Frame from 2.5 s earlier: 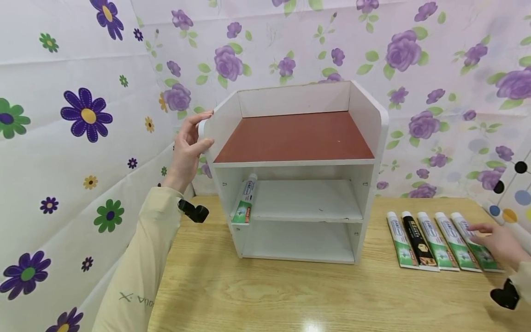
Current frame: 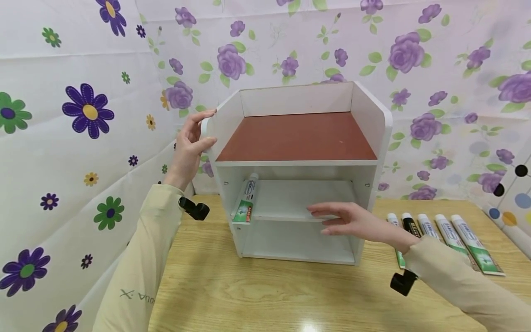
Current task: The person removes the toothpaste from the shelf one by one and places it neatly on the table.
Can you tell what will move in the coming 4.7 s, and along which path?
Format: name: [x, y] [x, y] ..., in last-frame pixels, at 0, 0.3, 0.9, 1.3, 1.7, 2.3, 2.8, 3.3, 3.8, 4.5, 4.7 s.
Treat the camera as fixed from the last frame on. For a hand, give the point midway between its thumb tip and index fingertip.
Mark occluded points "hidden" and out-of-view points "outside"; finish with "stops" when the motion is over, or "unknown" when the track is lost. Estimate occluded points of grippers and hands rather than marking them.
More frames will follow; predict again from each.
green and white toothpaste tube: [246, 199] [246, 199] [246, 199] [246, 199] [245, 200] [243, 199] [239, 199] [246, 202] [258, 205] [284, 239] [293, 249]
right hand: [313, 219] [294, 209] [265, 197] [255, 196] [245, 199] [238, 201] [234, 201] [243, 202] [257, 208] [292, 239] [300, 247]

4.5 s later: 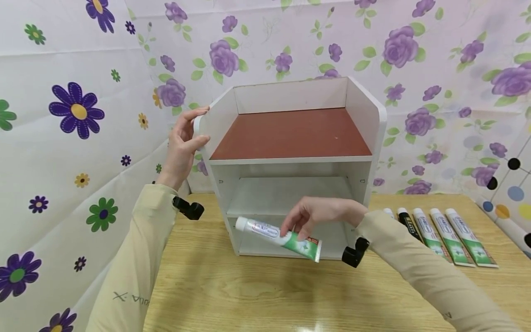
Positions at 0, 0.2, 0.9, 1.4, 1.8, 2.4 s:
green and white toothpaste tube: [279, 237] [288, 247] [326, 257] [357, 256] [380, 264] [406, 257]
right hand: [287, 237] [296, 245] [331, 253] [360, 252] [382, 257] [408, 251]

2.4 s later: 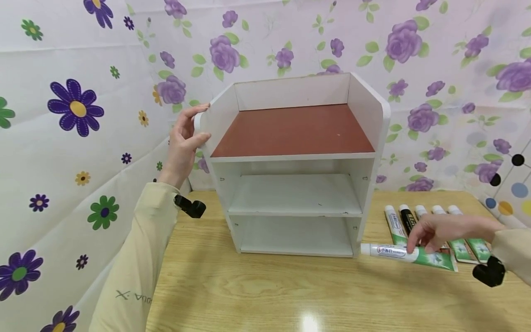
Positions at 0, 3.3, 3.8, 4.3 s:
green and white toothpaste tube: [409, 255] hidden hidden [492, 232]

